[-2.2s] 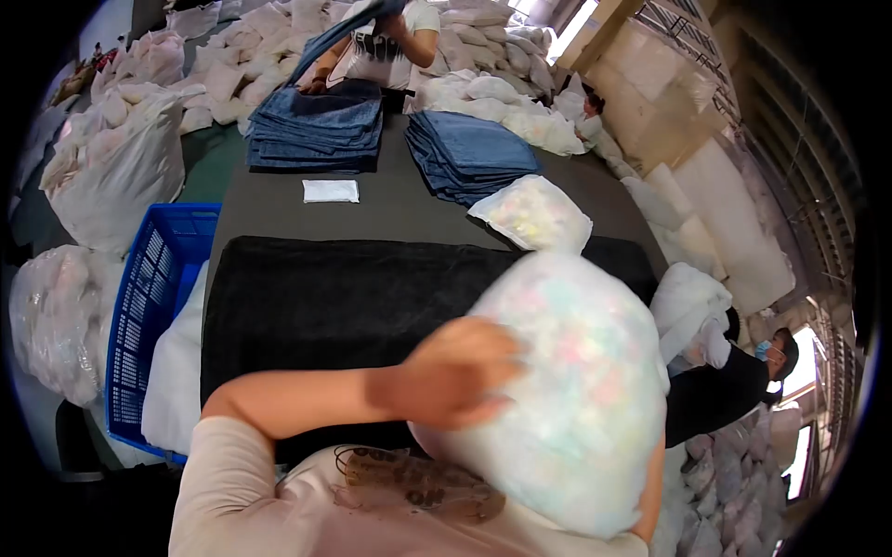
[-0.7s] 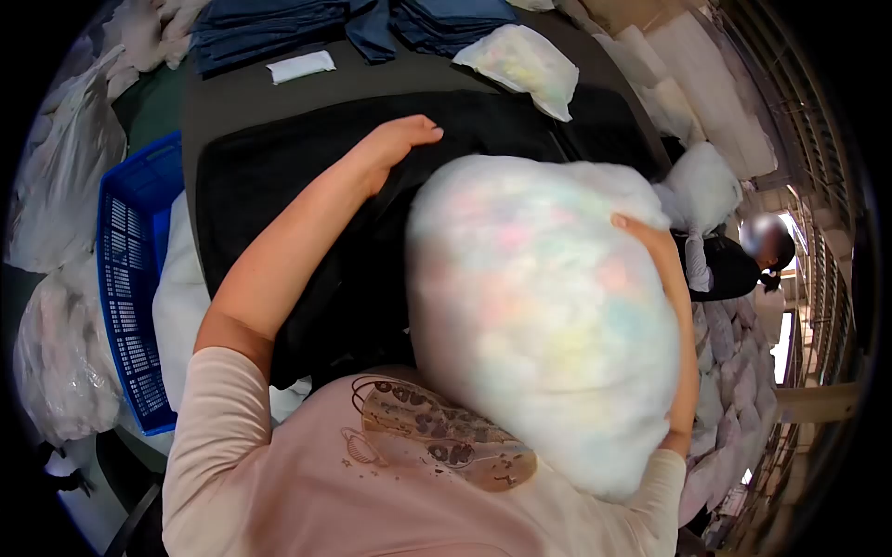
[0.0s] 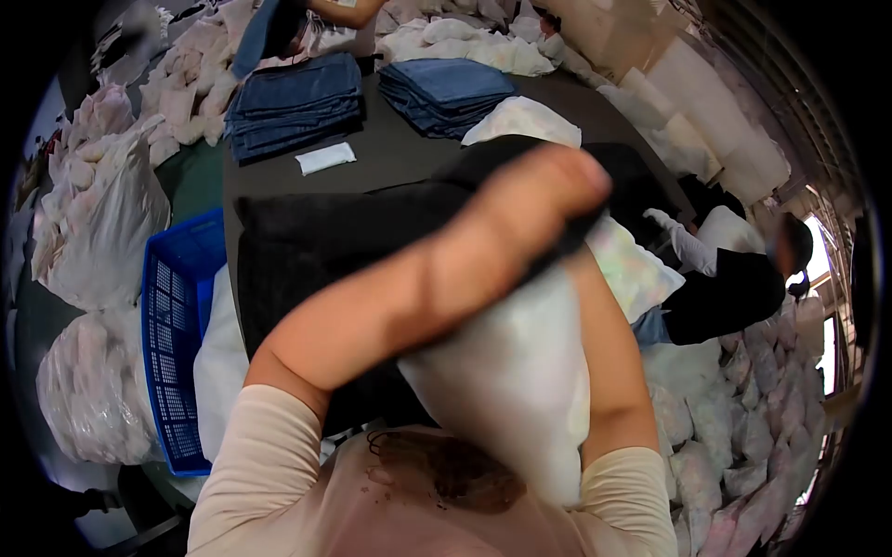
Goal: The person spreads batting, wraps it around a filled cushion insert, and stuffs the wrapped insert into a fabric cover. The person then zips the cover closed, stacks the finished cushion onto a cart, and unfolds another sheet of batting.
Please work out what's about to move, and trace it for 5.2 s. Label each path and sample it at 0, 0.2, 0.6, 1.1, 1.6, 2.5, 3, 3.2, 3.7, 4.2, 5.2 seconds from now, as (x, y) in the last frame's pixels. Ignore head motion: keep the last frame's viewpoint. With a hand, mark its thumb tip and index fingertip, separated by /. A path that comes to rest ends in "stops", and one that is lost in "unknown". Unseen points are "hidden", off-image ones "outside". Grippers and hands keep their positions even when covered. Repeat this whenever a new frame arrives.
cushion insert wrapped in white batting: (516, 369) (517, 407) (571, 287) (628, 304) (607, 290) (559, 334) (577, 320) (473, 451) (392, 457) (409, 381) (483, 350)
black zippered cushion cover: (390, 244) (443, 264) (383, 266) (437, 302) (498, 259) (559, 240) (580, 225) (605, 260) (508, 264) (426, 281) (359, 309)
left hand: (593, 187)/(598, 193) (633, 279)/(630, 284) (543, 260)/(538, 266) (548, 364)/(536, 371) (513, 355)/(507, 355) (607, 269)/(612, 258) (657, 244)/(649, 247) (680, 343)/(677, 338) (426, 368)/(388, 317) (404, 306)/(374, 269) (331, 445)/(322, 465)
right hand: (489, 213)/(504, 195) (512, 230)/(514, 210) (400, 338)/(384, 298) (529, 256)/(537, 229) (550, 309)/(540, 284) (636, 310)/(626, 298) (606, 310)/(617, 280) (614, 290)/(627, 267) (598, 260)/(587, 257) (589, 257)/(578, 254) (339, 324)/(334, 321)

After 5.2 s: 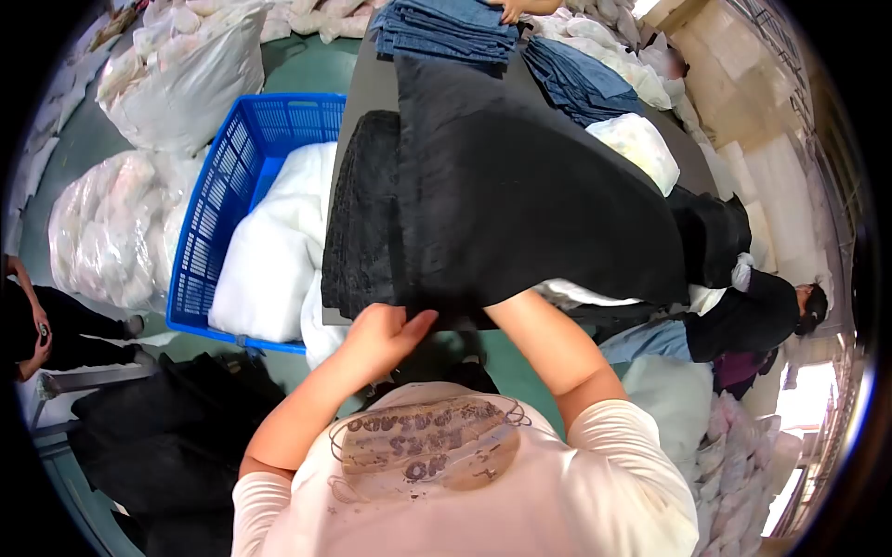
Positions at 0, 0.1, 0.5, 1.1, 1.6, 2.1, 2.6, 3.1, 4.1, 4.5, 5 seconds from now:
cushion insert wrapped in white batting: (578, 295) (583, 304) (586, 303) (587, 285) (613, 277) (576, 280) (556, 240) (616, 259) (607, 277) (584, 299) (572, 290)
black zippered cushion cover: (523, 202) (518, 207) (551, 218) (621, 227) (631, 223) (578, 197) (545, 177) (614, 210) (609, 213) (595, 222) (577, 229)
left hand: (426, 322)/(397, 344) (410, 318)/(377, 335) (503, 246)/(510, 195) (522, 222)/(529, 190) (554, 317)/(561, 295) (561, 299)/(566, 288) (544, 318)/(561, 301) (497, 293)/(481, 280) (468, 166)/(452, 133) (469, 200)/(456, 162) (491, 172)/(480, 155)
right hand: (459, 221)/(450, 218) (439, 240)/(430, 239) (529, 304)/(517, 304) (590, 277)/(575, 272) (631, 271)/(624, 269) (580, 278)/(581, 268) (577, 199)/(562, 193) (643, 266)/(641, 267) (664, 254)/(674, 243) (636, 260)/(645, 248) (640, 326)/(649, 315)

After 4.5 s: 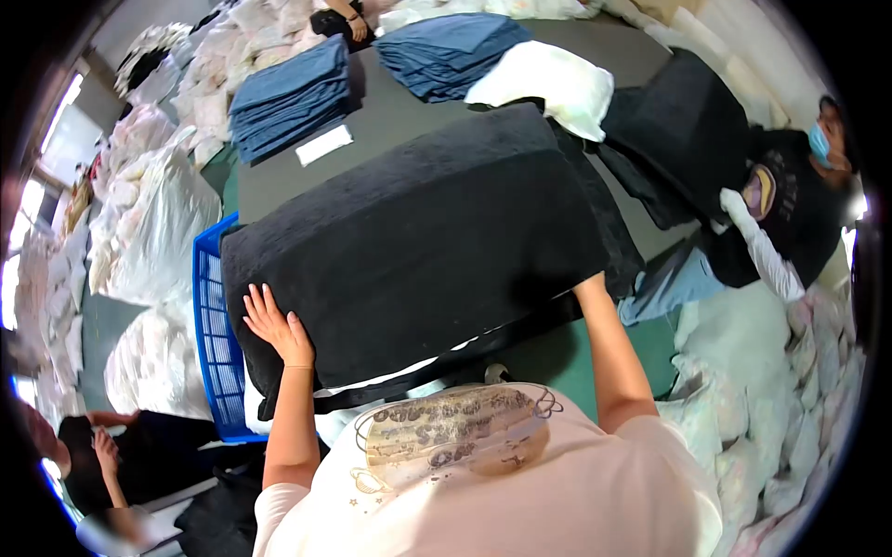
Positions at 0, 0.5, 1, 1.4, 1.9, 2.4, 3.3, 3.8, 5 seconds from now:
cushion insert wrapped in white batting: (432, 362) (486, 315) (590, 277) (588, 295) (475, 314) hidden hidden hidden hidden
black zippered cushion cover: (418, 258) (466, 240) (555, 215) (579, 215) (487, 235) (362, 281) (241, 368) (238, 372) (246, 357)
left hand: (289, 311)/(262, 286) (277, 285)/(266, 274) (636, 245)/(625, 235) (654, 226)/(648, 217) (450, 323)/(457, 267) (352, 336)/(363, 307) (262, 423)/(244, 409) (237, 407)/(249, 407) (253, 385)/(247, 393)
right hand: (563, 235)/(572, 212) (598, 320)/(610, 298) (623, 259)/(624, 272) (576, 303)/(579, 307) (480, 295)/(491, 294) (359, 363)/(375, 365) (285, 409)/(292, 406) (275, 399)/(274, 401) (283, 394)/(288, 402)

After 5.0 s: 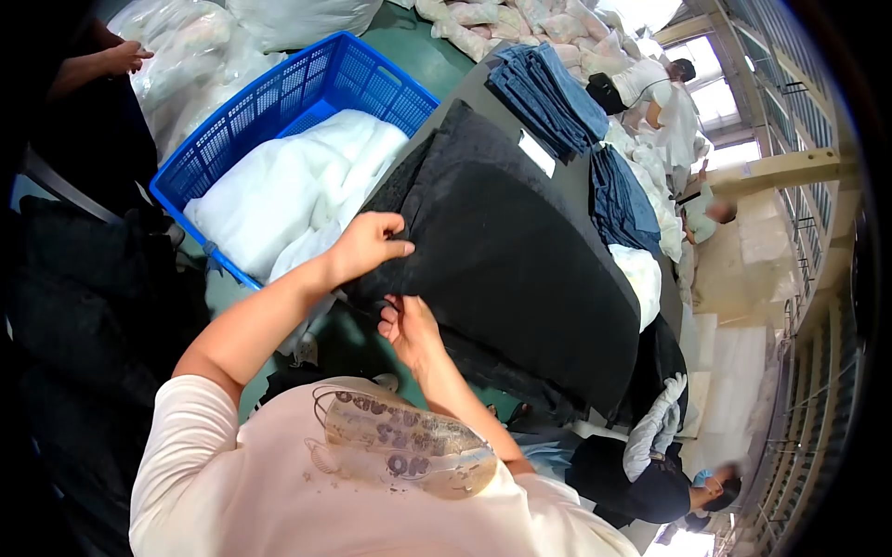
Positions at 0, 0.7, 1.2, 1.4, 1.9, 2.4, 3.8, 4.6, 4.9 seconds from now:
black zippered cushion cover: (509, 258) (517, 276) (536, 274) (521, 267) (521, 274) (529, 279) (527, 283) (571, 279) (591, 294)
left hand: (408, 249)/(387, 243) (459, 187)/(436, 169) (416, 213)/(416, 183) (343, 234)/(344, 237) (397, 248)/(391, 247) (401, 270)/(426, 231) (382, 271)/(400, 232) (428, 257)/(446, 226) (442, 260)/(470, 213)
right hand: (404, 280)/(395, 290) (396, 328)/(398, 340) (421, 308)/(412, 301) (438, 290)/(426, 286) (429, 276)/(425, 281) (424, 275)/(431, 284) (389, 272)/(387, 268) (629, 347)/(638, 345) (633, 342)/(644, 340)

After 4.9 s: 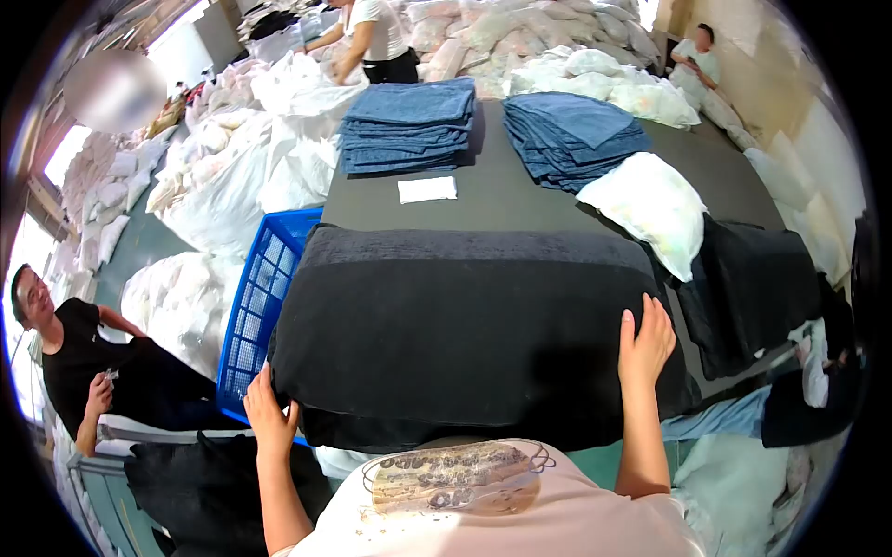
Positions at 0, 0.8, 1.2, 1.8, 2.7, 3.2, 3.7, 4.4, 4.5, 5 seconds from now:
black zippered cushion cover: (460, 334) (460, 313) (418, 278) (266, 502) (161, 459) (194, 483) (183, 471) (164, 455) (166, 449) (146, 450)
left hand: (291, 400)/(266, 365) (301, 403)/(323, 394) (295, 434)/(316, 405) outside (128, 482)/(121, 476) (172, 490)/(161, 484) (151, 489)/(144, 483) (164, 514)/(161, 511) (169, 506)/(166, 500) (166, 529)/(174, 535)
right hand: (630, 316)/(651, 297) (634, 228)/(633, 241) (548, 223)/(546, 228) (238, 426)/(241, 421) (152, 456)/(159, 456) (174, 458)/(172, 451) (164, 466)/(162, 457) (113, 493)/(103, 471) (121, 493)/(108, 471) (109, 490)/(106, 480)

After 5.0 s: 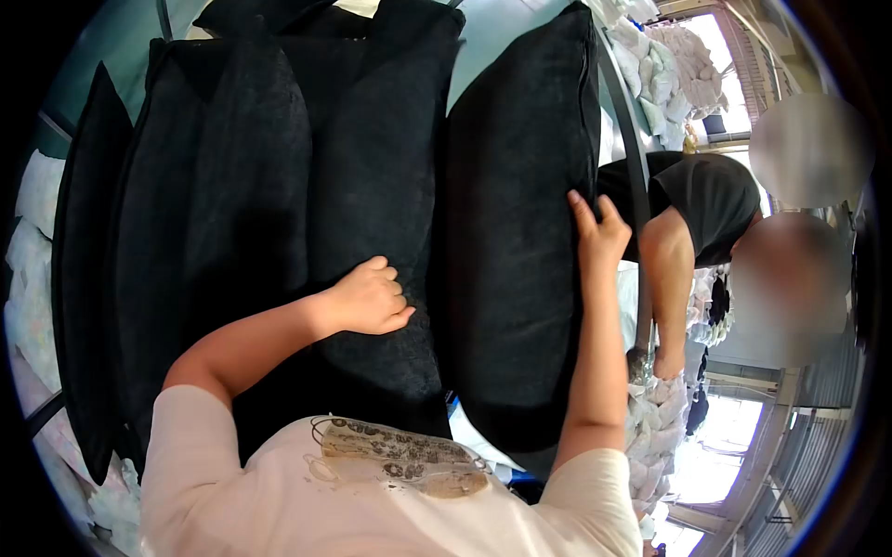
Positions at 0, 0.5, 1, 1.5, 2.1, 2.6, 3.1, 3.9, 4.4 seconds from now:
black zippered cushion cover: (519, 237) (492, 217) (416, 251) stops
white batting sheet: (441, 495) (441, 495) (441, 495) (441, 495) (438, 489) (442, 472) (471, 495) (540, 556) outside
left hand: (410, 311)/(387, 310) (416, 298)/(397, 300) (423, 298)/(411, 296) (422, 490)/(424, 487) (412, 489)/(402, 469) (413, 481)/(403, 475) (423, 508)/(417, 506) outside/(501, 556) (487, 542)/(510, 529)
right hand: (570, 190)/(589, 211) (524, 154)/(542, 168) (456, 231)/(489, 210) (405, 550)/(412, 545) (372, 552)/(368, 546) (395, 505)/(396, 507) (428, 508)/(424, 503) outside outside

